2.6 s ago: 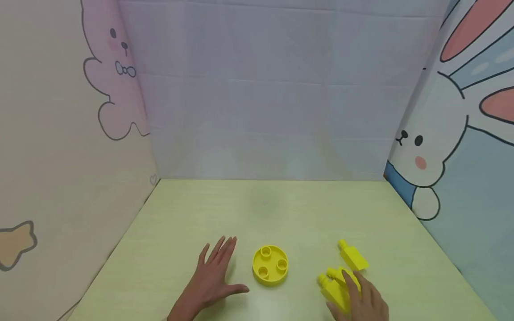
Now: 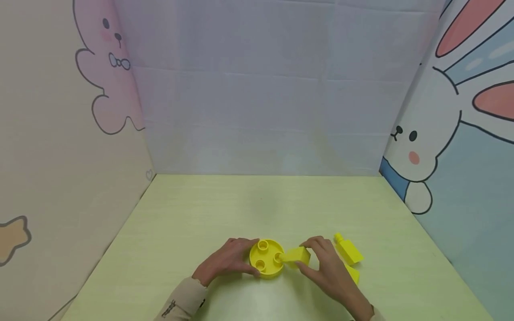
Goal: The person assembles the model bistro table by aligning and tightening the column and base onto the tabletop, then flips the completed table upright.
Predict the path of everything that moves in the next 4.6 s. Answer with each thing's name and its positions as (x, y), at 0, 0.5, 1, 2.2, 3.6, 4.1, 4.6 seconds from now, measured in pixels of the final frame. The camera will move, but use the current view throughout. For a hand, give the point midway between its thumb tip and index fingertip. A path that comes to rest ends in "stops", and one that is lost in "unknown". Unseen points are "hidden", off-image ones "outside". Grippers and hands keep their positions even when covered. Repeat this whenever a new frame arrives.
yellow block leg: (294, 256) (287, 250) (277, 245) (274, 246) (285, 251) (284, 252) (280, 253)
right hand: (297, 256) (283, 247) (271, 238) (272, 237) (283, 247) (288, 254) (281, 255)

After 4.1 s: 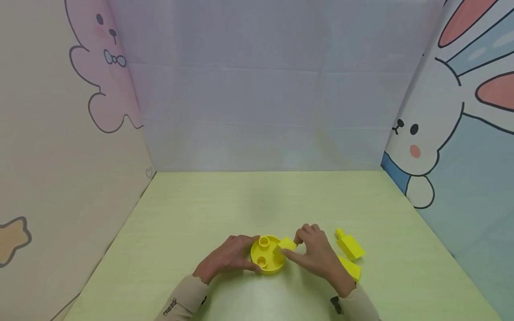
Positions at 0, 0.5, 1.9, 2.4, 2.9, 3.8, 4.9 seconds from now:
right hand: (288, 250) (282, 251) (282, 240) (280, 237) (281, 239) (285, 244) (323, 246)

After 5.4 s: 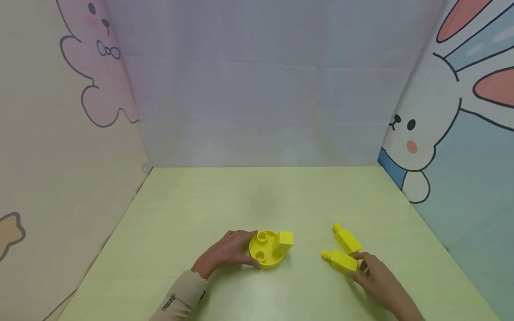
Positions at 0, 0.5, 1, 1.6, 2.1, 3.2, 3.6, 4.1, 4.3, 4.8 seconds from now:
yellow block leg: (341, 260) (332, 254) (294, 218) (268, 221) (265, 221) (263, 224) (262, 226) (260, 226) (261, 225) (256, 228)
right hand: (347, 265) (341, 257) (302, 223) (272, 224) (261, 225) (263, 225) (262, 226) (264, 228) (261, 227) (256, 229)

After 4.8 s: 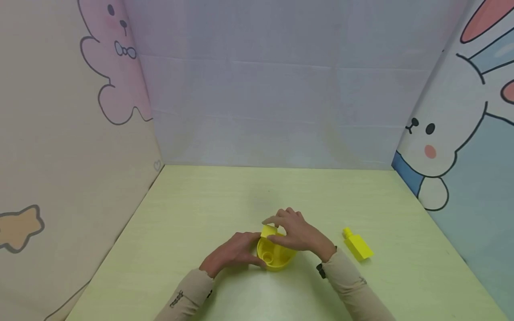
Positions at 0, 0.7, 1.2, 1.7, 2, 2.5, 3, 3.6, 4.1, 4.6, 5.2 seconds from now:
yellow block leg: (269, 234) (268, 230) (267, 228) (269, 227) (272, 228) (273, 230) (273, 234) (271, 230) (268, 229) (269, 225) (273, 222)
right hand: (265, 231) (267, 229) (267, 224) (268, 223) (272, 221) (274, 225) (272, 229) (270, 229) (266, 226) (267, 225) (275, 221)

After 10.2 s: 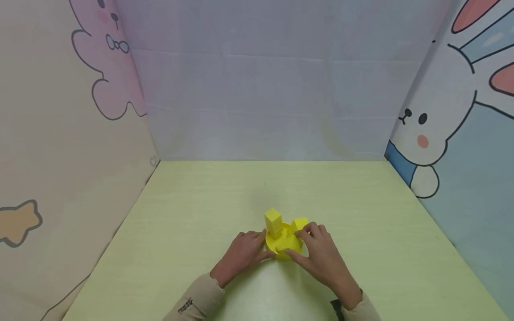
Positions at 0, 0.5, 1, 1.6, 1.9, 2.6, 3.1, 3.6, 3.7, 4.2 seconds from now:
yellow block leg: (289, 245) (284, 240) (283, 241) (281, 240) (280, 240) (282, 242) (283, 243) (282, 246) (281, 247) (276, 247)
right hand: (290, 246) (283, 236) (283, 236) (283, 231) (282, 232) (284, 238) (286, 241) (284, 243) (283, 244) (277, 247)

